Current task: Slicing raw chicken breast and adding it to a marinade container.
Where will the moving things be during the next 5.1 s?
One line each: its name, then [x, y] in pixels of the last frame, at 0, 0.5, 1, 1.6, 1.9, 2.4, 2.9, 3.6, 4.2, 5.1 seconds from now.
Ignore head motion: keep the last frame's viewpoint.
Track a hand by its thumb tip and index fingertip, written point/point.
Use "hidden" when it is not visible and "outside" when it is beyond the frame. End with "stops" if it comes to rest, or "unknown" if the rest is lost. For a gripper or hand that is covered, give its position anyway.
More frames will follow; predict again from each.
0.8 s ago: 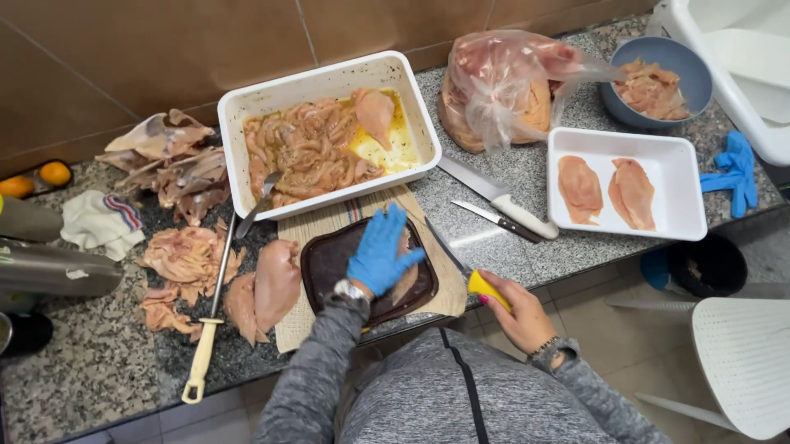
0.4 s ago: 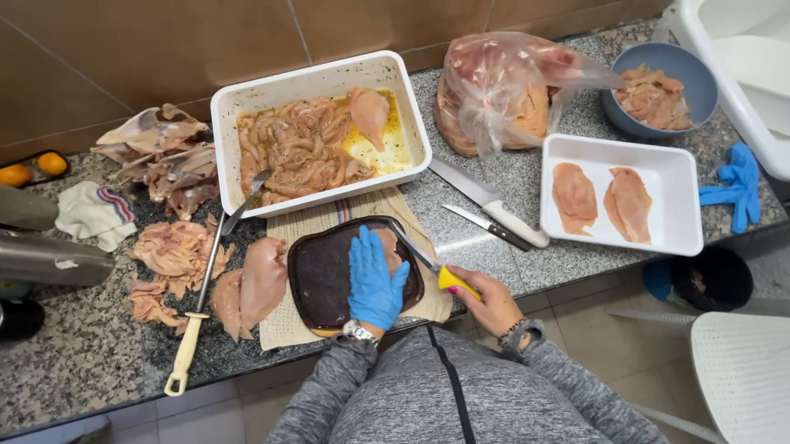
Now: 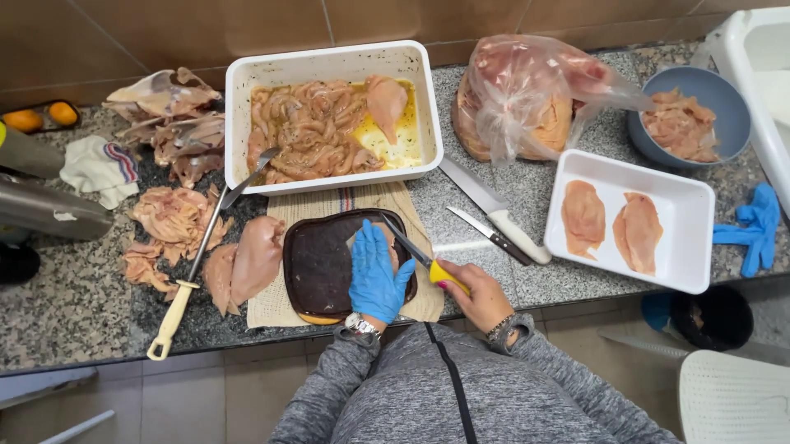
yellow-handled knife: [427, 263] [399, 229] [407, 240] [417, 262] [425, 301] [442, 362] [507, 336] [373, 372] [277, 327] [188, 126]
thick chicken breast piece: [379, 249] [379, 249] [379, 249] [379, 249] [379, 249] [391, 260] [392, 248] [349, 264] [316, 258] [195, 228]
left hand: [412, 262]/[372, 228] [414, 257]/[375, 226] [415, 256]/[377, 223] [412, 253]/[380, 223] [413, 253]/[381, 224] [393, 243]/[378, 221] [405, 243]/[383, 233] [329, 238]/[337, 244] [308, 236]/[299, 238] [186, 230]/[171, 209]
right hand: [446, 285]/[440, 260] [421, 257]/[414, 235] [437, 276]/[427, 256] [425, 283]/[418, 260] [433, 305]/[425, 280] [461, 339]/[453, 317] [518, 327]/[513, 303] [426, 320]/[421, 292] [388, 335]/[390, 307] [262, 229]/[261, 206]

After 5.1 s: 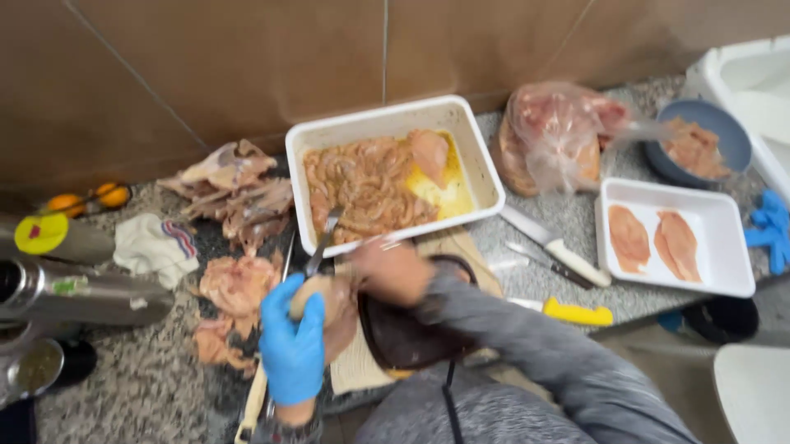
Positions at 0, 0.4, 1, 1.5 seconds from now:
thick chicken breast piece: [321, 300] [305, 314] [334, 272] [333, 274]
metal fork: [323, 241] [372, 205] [438, 158] [441, 175]
teardrop-shaped chicken fillet: [428, 154] [428, 154] [428, 154] [404, 171]
left hand: [316, 303]/[294, 284] [295, 305]/[294, 292] [329, 260]/[325, 244] [328, 265]/[324, 247]
right hand: [361, 288]/[357, 265] [366, 209]/[360, 201] [465, 156]/[458, 154] [461, 164]/[457, 163]

